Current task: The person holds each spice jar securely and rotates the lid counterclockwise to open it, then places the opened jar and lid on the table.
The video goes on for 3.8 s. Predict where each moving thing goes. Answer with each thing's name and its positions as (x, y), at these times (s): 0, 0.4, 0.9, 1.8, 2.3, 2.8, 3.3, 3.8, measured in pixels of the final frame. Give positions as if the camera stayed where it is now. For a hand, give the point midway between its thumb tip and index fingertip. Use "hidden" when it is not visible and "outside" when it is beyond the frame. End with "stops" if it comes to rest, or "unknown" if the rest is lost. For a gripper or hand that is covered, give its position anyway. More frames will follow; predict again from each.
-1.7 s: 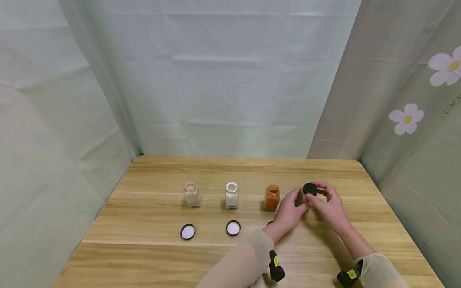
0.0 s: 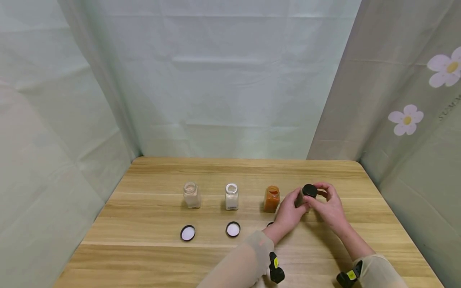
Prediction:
black spice jar lid with white liner: (310, 190) (309, 190) (309, 190) (321, 184) (331, 190) (330, 204) (321, 224) (311, 233)
right hand: (304, 191) (302, 191) (303, 190) (314, 182) (325, 192) (323, 204) (312, 222) (303, 234)

